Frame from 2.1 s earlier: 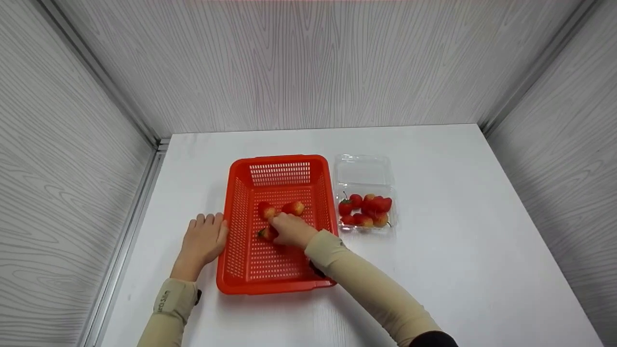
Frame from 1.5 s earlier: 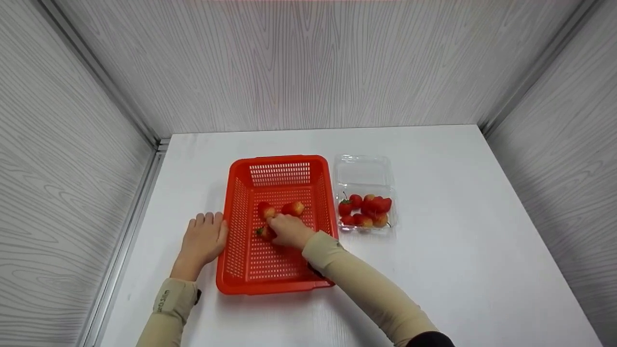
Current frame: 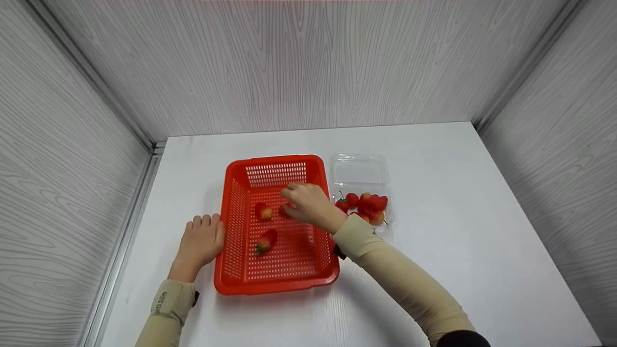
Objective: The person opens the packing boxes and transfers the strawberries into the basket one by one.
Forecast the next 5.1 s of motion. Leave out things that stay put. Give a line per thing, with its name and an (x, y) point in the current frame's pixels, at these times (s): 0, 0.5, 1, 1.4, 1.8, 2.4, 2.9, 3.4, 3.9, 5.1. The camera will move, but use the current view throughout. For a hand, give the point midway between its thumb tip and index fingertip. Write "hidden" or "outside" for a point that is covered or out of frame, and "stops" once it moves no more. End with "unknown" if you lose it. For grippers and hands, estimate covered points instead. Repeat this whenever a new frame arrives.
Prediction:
small round red strawberry: (352, 200) (352, 200) (352, 200) (352, 200) (353, 201) (353, 200) (353, 193) (349, 181) (323, 187) (284, 218)
right hand: (281, 197) (323, 175) (356, 185) (353, 194) (347, 195) (347, 198) (347, 190) (338, 179) (311, 184) (279, 219)

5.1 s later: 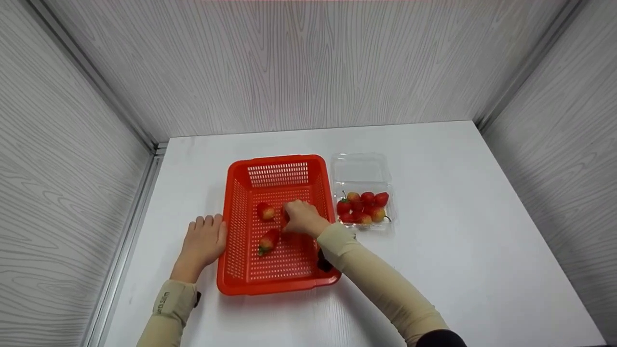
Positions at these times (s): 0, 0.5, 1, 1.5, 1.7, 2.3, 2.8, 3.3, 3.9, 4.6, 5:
right hand: (281, 220) (283, 222) (283, 223) (279, 220) (281, 212) (302, 181) (331, 178) (341, 190) (340, 199) (339, 197) (341, 193)

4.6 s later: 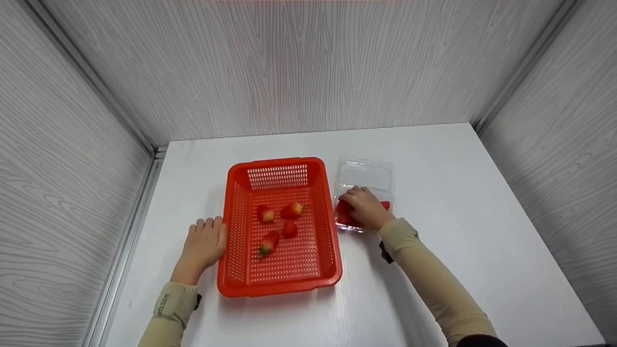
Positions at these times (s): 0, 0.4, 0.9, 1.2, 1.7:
red strawberry with green cap: (343, 207) (345, 200) (337, 180) (326, 175) (298, 179)
right hand: (339, 199) (340, 195) (335, 177) (323, 173) (295, 176)

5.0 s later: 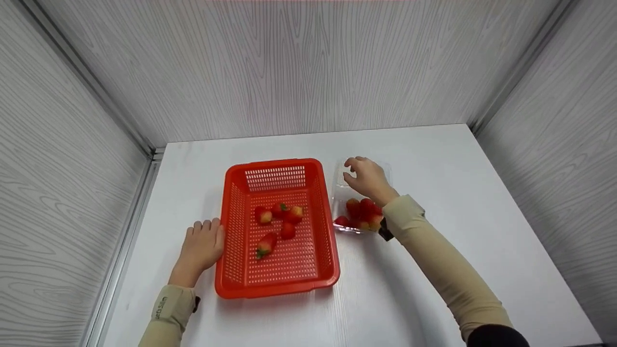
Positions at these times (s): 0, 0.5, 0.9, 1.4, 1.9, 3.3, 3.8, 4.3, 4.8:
red strawberry with yellow end: (353, 207) (353, 207) (349, 206) (346, 209) (345, 208) (315, 213) (296, 241) (292, 256) (294, 265)
right hand: (340, 167) (347, 195) (345, 205) (341, 206) (344, 205) (314, 210) (293, 237) (291, 250) (293, 258)

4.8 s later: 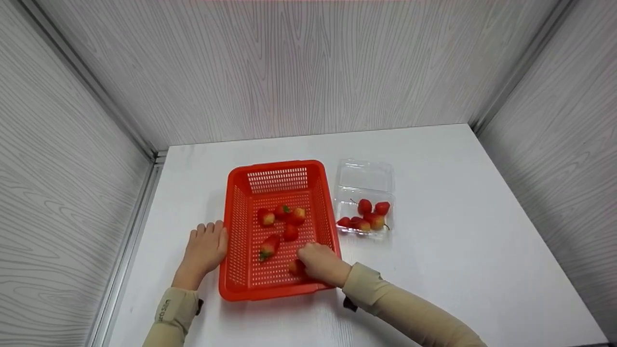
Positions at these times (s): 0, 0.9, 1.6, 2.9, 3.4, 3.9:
right hand: (296, 260) (296, 246) (338, 180) (351, 204) (349, 205) (350, 193)

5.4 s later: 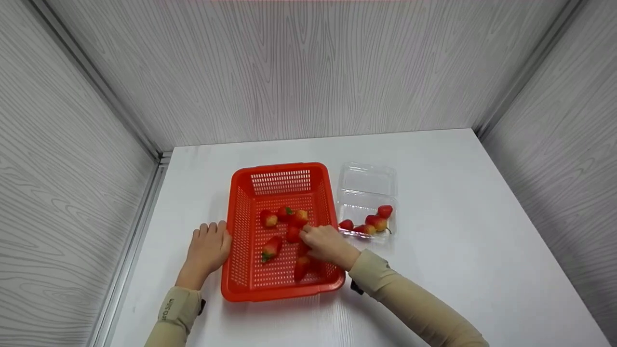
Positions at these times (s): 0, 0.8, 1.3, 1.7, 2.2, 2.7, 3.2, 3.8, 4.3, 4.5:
small pointed red strawberry: (346, 225) (346, 225) (346, 225) (346, 225) (346, 225) (346, 225) (346, 225) (346, 224) (349, 215) (350, 209)
right hand: (302, 241) (302, 247) (303, 247) (302, 245) (311, 216) (337, 200) (342, 221) (340, 221) (344, 214) (345, 208)

